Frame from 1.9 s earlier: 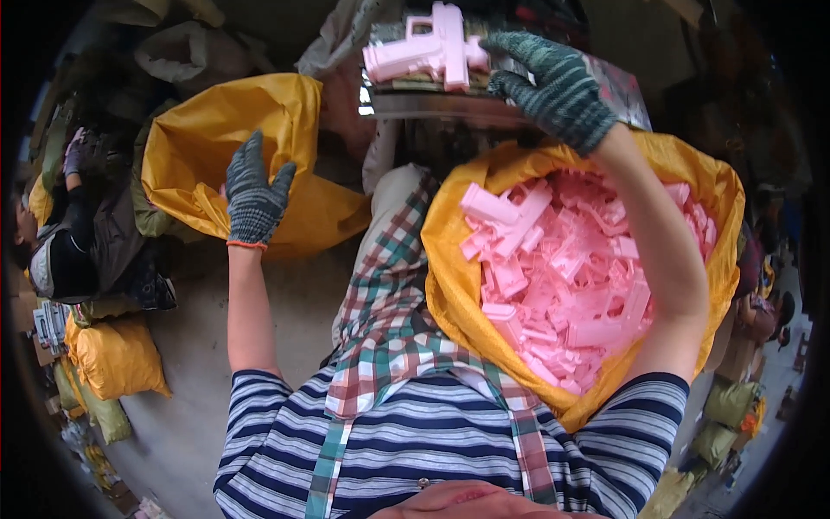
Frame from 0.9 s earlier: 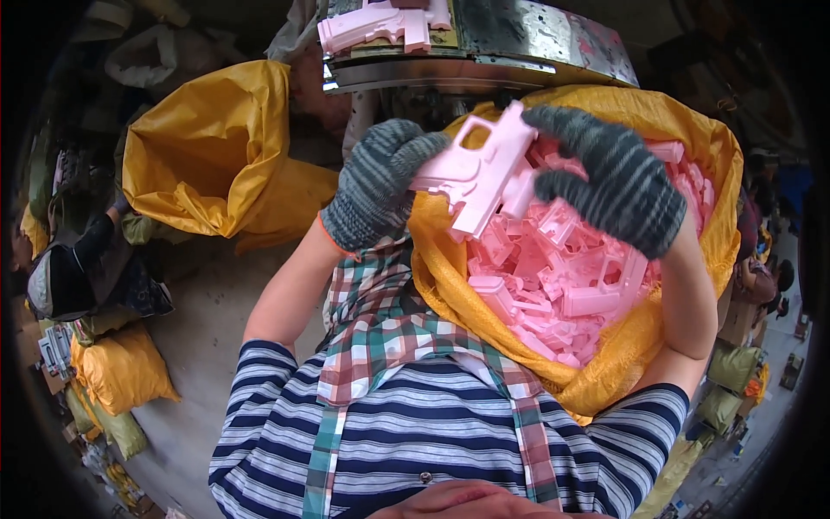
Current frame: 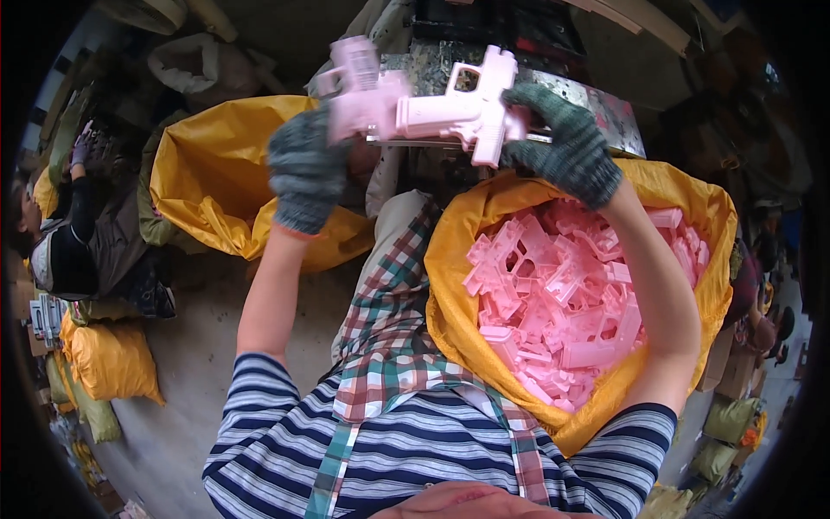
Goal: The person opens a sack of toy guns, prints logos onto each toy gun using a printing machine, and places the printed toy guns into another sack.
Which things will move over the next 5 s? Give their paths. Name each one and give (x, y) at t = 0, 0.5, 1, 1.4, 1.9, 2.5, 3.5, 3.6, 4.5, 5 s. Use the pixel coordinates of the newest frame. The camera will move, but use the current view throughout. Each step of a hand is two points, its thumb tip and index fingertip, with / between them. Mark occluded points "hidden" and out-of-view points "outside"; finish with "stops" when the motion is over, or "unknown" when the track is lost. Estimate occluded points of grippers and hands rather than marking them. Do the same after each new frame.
pink toy gun: (472, 112) (439, 88) (439, 88) (439, 88) (447, 81) hidden hidden hidden hidden hidden
pink toy gun: hidden hidden (480, 238) (484, 203) (515, 151) (444, 84) (442, 84) (442, 84) (442, 84) (442, 77)
pink toy gun: hidden hidden hidden hidden hidden hidden (489, 267) (477, 249) (481, 284) (481, 284)
pink toy gun: hidden hidden hidden hidden hidden hidden (615, 228) (596, 235) (487, 194) (502, 134)
left hand: (347, 144)/(327, 101) (315, 195)/(289, 157) (450, 295)/(463, 227) (449, 230)/(453, 176) (426, 106)/(412, 57) (277, 181)/(258, 148) (444, 274)/(451, 252) (432, 258)/(435, 237) (425, 197)/(434, 182) (414, 108)/(409, 64)
right hand: (507, 146)/(506, 96) (493, 226)/(456, 198) (509, 241)/(496, 217) (521, 230)/(517, 188) (553, 192)/(558, 150) (482, 104)/(470, 66) (640, 222)/(637, 199) (620, 226)/(613, 204) (527, 233)/(528, 195) (536, 177)/(542, 129)

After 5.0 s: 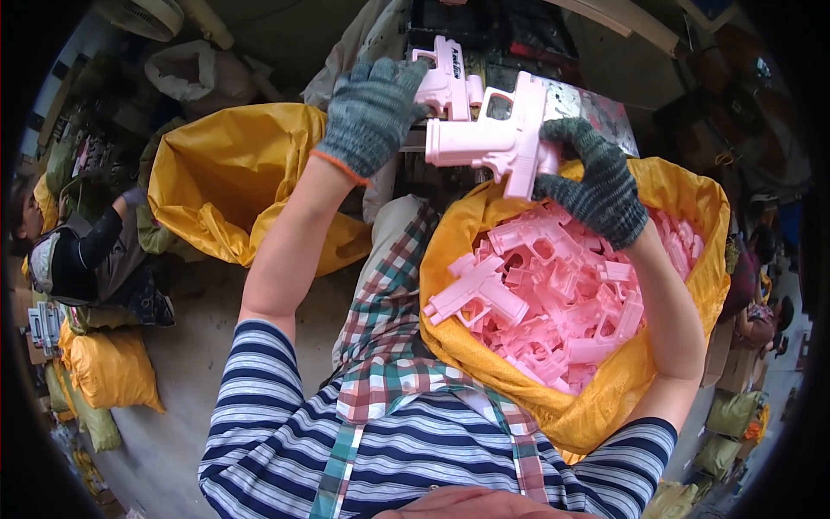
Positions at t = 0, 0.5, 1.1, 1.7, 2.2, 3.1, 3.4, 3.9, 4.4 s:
pink toy gun: (477, 288) (477, 288) (477, 288) (477, 288) (477, 288) (463, 293) (482, 209) (478, 200) (503, 141)
pink toy gun: (503, 139) (445, 90) (445, 93) (445, 93) (443, 82) hidden hidden hidden hidden
pink toy gun: (529, 236) (529, 236) (543, 240) (497, 191) (494, 140) (441, 106) (441, 106) (441, 106) (449, 83)
left hand: (416, 113)/(411, 69) (282, 187)/(251, 152) (484, 261)/(494, 207) (434, 191)/(439, 174) (410, 110)/(405, 71) (395, 211)/(390, 173) (468, 272)/(471, 224) (413, 192)/(424, 177) (421, 106)/(419, 59)
right hand: (536, 181)/(542, 134) (492, 115)/(481, 75) (571, 248)/(573, 221) (543, 214)/(536, 185) (540, 177)/(535, 132) (485, 295)/(460, 272) (480, 232)/(487, 174) (527, 229)/(519, 198) (539, 188)/(542, 139)

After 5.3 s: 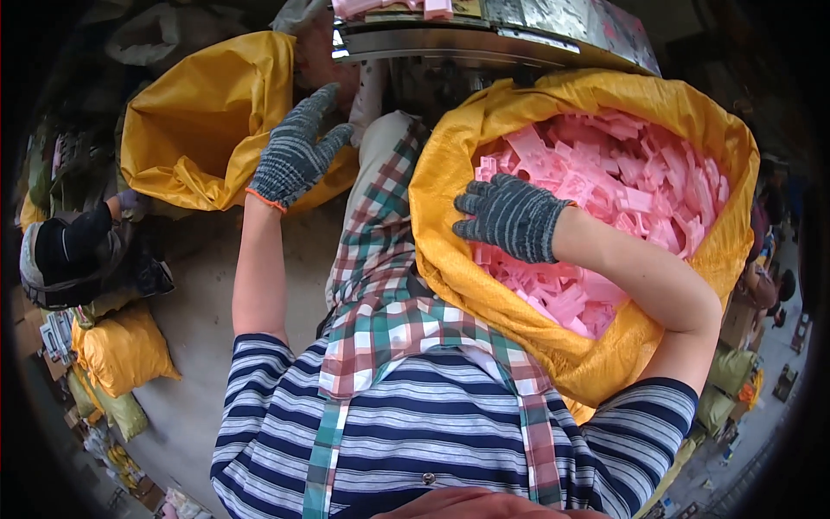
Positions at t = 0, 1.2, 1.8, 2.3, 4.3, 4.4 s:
pink toy gun: (409, 5) (409, 5) (229, 63) hidden hidden hidden
pink toy gun: hidden (536, 86) outside outside (226, 76) (216, 94)
left hand: (344, 132)/(330, 90) (402, 36)/outside (244, 104)/(206, 78) (399, 192)/(391, 164) (242, 113)/(205, 87) (228, 125)/(189, 100)
right hand: (485, 226)/(464, 219) (592, 123)/(589, 67) (479, 20)/outside (522, 212)/(489, 157) (472, 17)/outside (467, 9)/outside

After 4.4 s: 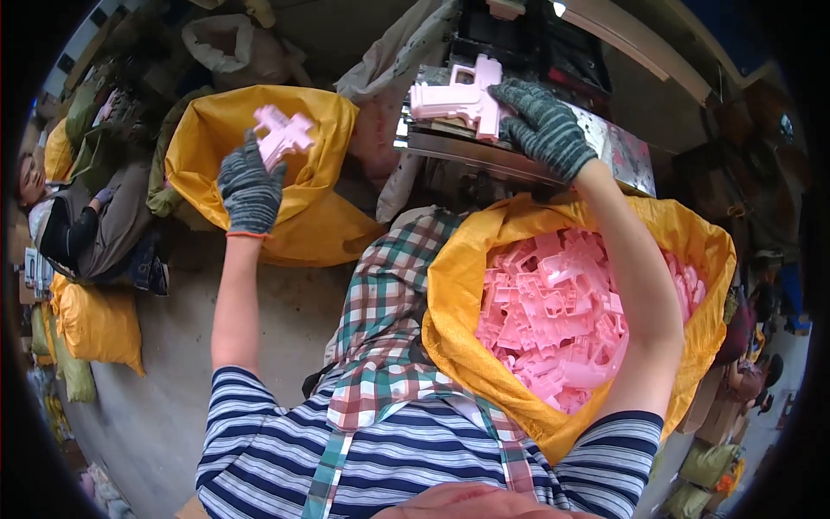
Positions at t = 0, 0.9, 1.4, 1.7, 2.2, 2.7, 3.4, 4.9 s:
left hand: (283, 167)/(256, 130) (444, 261)/(444, 233) (482, 266)/(482, 235) (515, 288)/(514, 236) (494, 272)/(501, 236) (461, 246)/(456, 203) (421, 273)/(408, 239) (422, 265)/(414, 240)
right hand: (506, 123)/(498, 88) (587, 269)/(579, 226) (592, 258)/(583, 205) unknown

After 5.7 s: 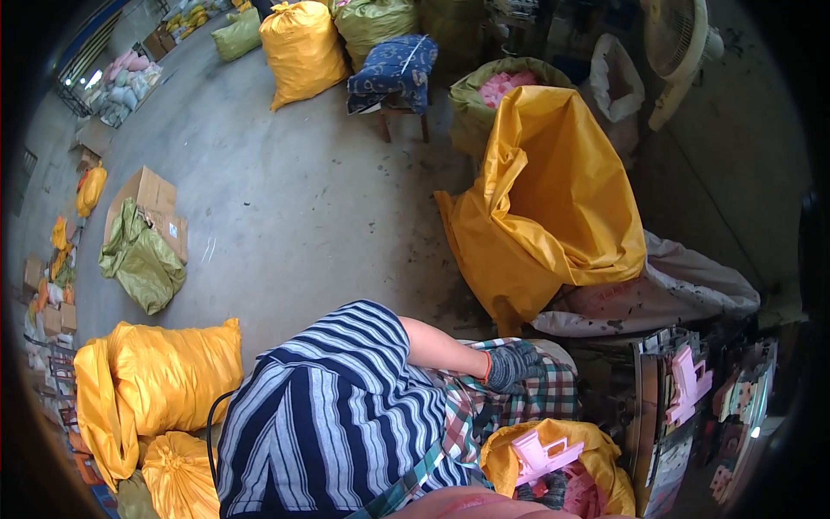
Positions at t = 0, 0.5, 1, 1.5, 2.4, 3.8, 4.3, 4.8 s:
pink toy gun: hidden hidden hidden (624, 492) (628, 503) (684, 425) stops
pink toy gun: hidden hidden hidden hidden hidden hidden (562, 505) (586, 447)
left hand: (521, 390)/(541, 372) (520, 388)/(539, 372) (521, 389)/(540, 374) (657, 393)/(697, 348) (653, 382)/(700, 329) (547, 420)/(573, 412) (502, 437)/(513, 440) (590, 437)/(605, 431)

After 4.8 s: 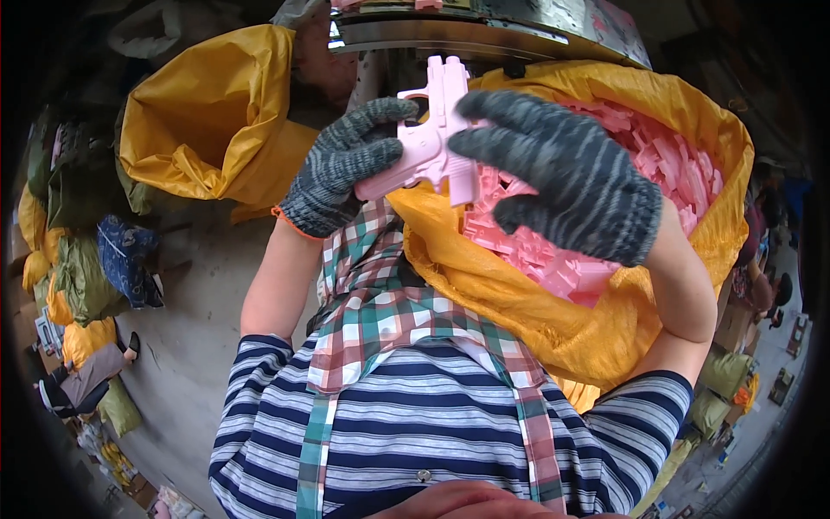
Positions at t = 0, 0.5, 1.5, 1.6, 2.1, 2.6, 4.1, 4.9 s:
pink toy gun: (434, 140) (502, 75) outside outside outside outside hidden hidden
pink toy gun: hidden hidden hidden hidden (510, 165) (454, 147) hidden outside
left hand: (394, 146)/(411, 113) outside (350, 151)/(350, 115) (389, 180)/(400, 142) (470, 189)/(458, 110) (451, 152)/(454, 118) (458, 247)/(474, 217) (420, 142)/(409, 96)
right hand: (503, 191)/(459, 136) (551, 126)/(553, 69) (511, 183)/(492, 152) (518, 226)/(496, 198) (487, 123)/(455, 83) (525, 186)/(515, 135) (518, 236)/(502, 198) (494, 175)/(484, 90)

